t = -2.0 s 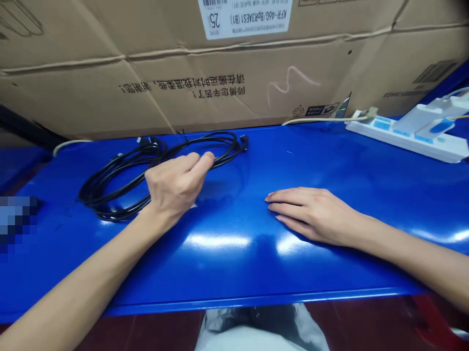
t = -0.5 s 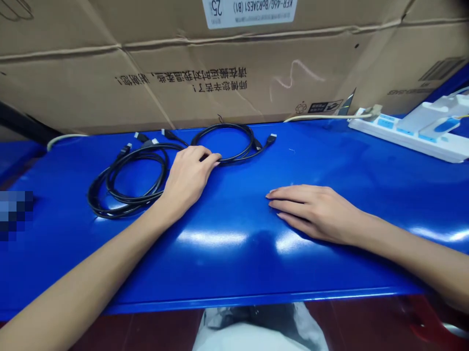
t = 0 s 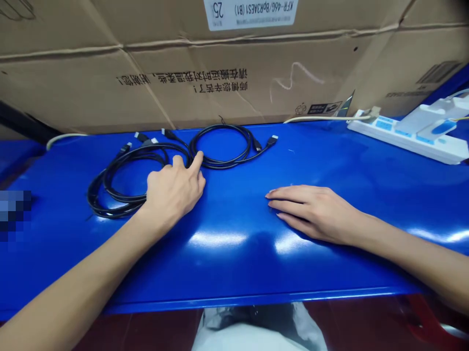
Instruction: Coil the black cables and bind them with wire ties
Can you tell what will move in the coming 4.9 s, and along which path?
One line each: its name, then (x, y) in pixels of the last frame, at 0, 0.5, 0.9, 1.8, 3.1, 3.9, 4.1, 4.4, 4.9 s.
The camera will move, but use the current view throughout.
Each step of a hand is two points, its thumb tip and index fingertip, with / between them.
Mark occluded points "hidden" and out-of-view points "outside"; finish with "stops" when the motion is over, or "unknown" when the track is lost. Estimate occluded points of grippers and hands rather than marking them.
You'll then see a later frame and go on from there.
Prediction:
coiled black cable: (137, 174) (152, 169) (164, 145) (244, 198) (230, 188) stops
black wire tie: hidden hidden hidden (275, 238) (271, 208) (270, 211) stops
black wire tie: hidden hidden hidden (194, 193) (184, 204) stops
left hand: (200, 172)/(200, 151) (201, 160)/(193, 130) (207, 152)/(195, 122) (265, 246)/(257, 229) (258, 223)/(269, 204) (258, 224)/(268, 210) (259, 223)/(267, 212) (259, 224)/(269, 214) (260, 224)/(268, 217)
right hand: (282, 217)/(267, 208) (282, 216)/(268, 207) (282, 215)/(268, 207) (282, 184)/(279, 182) (271, 198)/(269, 222) (273, 218)/(275, 224) (280, 221)/(279, 226) (277, 218)/(274, 218) (278, 219)/(274, 221)

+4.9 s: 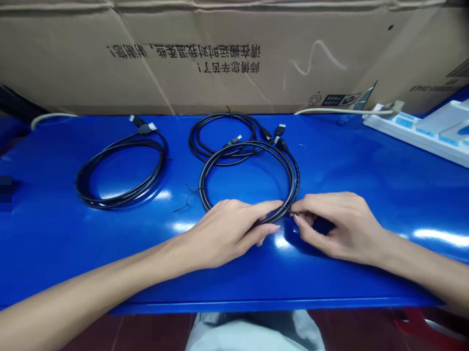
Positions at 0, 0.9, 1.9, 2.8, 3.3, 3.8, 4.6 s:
left hand: (279, 228)/(286, 219) (282, 228)/(292, 212) (286, 230)/(292, 222) (280, 228)/(294, 202) stops
right hand: (299, 221)/(294, 224) (296, 219)/(297, 221) (304, 225)/(300, 223) (291, 217)/(301, 239) (296, 223)/(292, 226) (297, 229)/(293, 226) unknown

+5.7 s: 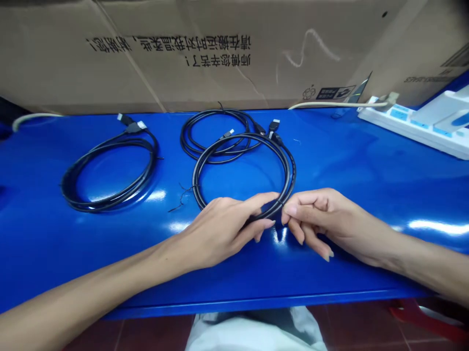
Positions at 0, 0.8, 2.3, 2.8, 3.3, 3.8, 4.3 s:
black wire tie: (284, 210) (283, 214) (285, 208) (285, 204) (284, 206) (288, 201) (293, 203)
left hand: (273, 222)/(285, 200) (272, 223)/(279, 218) (273, 222)/(286, 210) (271, 221)/(288, 201) (270, 223)/(289, 200) (270, 221)/(290, 193) (269, 225)/(285, 180)
right hand: (286, 208)/(286, 226) (288, 224)/(286, 225) (292, 221)/(287, 218) (286, 200)/(288, 232) (289, 213)/(290, 229) (295, 208)/(292, 224) (292, 210)/(297, 224)

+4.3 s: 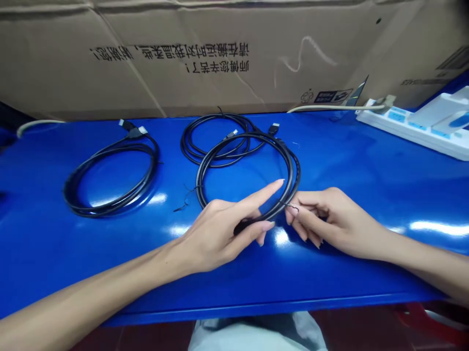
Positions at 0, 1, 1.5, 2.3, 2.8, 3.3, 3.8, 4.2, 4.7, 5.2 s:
coiled black cable: (248, 180) (245, 184) (253, 184) (249, 191) (258, 190) (294, 196) (262, 213) (269, 221) (247, 197) (231, 184)
black wire tie: (292, 208) hidden hidden hidden (300, 184) stops
black wire tie: (185, 199) (172, 197) (180, 198) (176, 199) (192, 217) (254, 274) (246, 309) (277, 298) (299, 243) (269, 220)
left hand: (267, 230)/(283, 186) (261, 229)/(274, 196) (267, 232)/(283, 199) (267, 243)/(283, 211) (280, 273)/(295, 217) (254, 261)/(259, 247) (237, 287)/(252, 273) (278, 299)/(267, 275) (271, 248)/(255, 247) (259, 227)/(264, 213)
right hand: (290, 214)/(296, 229) (305, 185)/(312, 181) (290, 203)/(283, 201) (310, 196)/(290, 171) (298, 209)/(296, 204) (313, 185)/(327, 188) (300, 188)/(279, 166) (296, 186)/(281, 153) (304, 181)/(291, 145) (280, 236)/(272, 220)

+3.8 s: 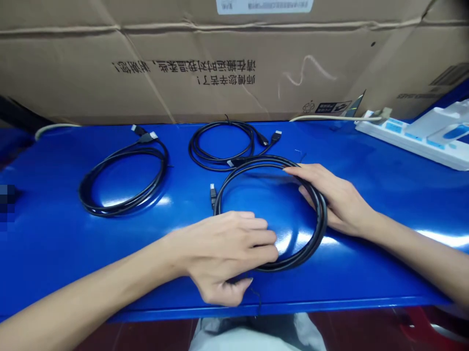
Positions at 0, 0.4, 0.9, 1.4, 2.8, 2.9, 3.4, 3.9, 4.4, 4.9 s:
coiled black cable: (270, 214) (275, 221) (256, 199) (241, 187) (243, 190) stops
black wire tie: (256, 297) (283, 290) (302, 241) (275, 220) (282, 216) (282, 216) (281, 220) (285, 221) (279, 223) (278, 223)
left hand: (246, 280)/(260, 267) (284, 290)/(273, 270) (277, 246)/(262, 245) (266, 227)/(270, 214) (272, 227)/(265, 223) (271, 226)/(265, 223) (273, 229)/(270, 221) (272, 228)/(268, 222) (270, 228)/(267, 224) (268, 228)/(264, 224)
right hand: (304, 192)/(285, 172) (300, 190)/(287, 160) (307, 186)/(296, 154) (285, 235)/(279, 220) (285, 222)/(282, 217) (285, 221)/(278, 209) (301, 229)/(288, 229) (290, 237)/(300, 247) (281, 226)/(287, 226) (281, 229)/(280, 225)

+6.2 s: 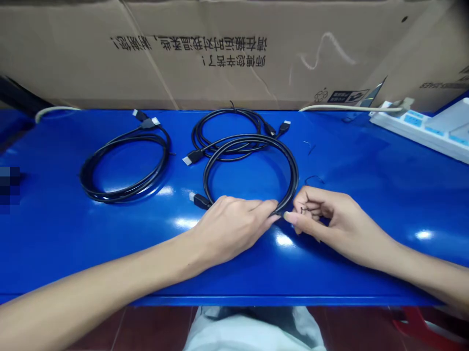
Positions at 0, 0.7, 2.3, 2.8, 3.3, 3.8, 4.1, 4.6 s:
black wire tie: (299, 211) (294, 225) (284, 218) (283, 219) (285, 229) (285, 219) (279, 216) (281, 222)
right hand: (289, 220)/(300, 222) (295, 225)/(300, 237) (299, 232)/(289, 232) (288, 224)/(285, 223) (289, 217)/(290, 227) (293, 219)/(288, 223) (288, 223)/(285, 227) (282, 226)/(283, 219)

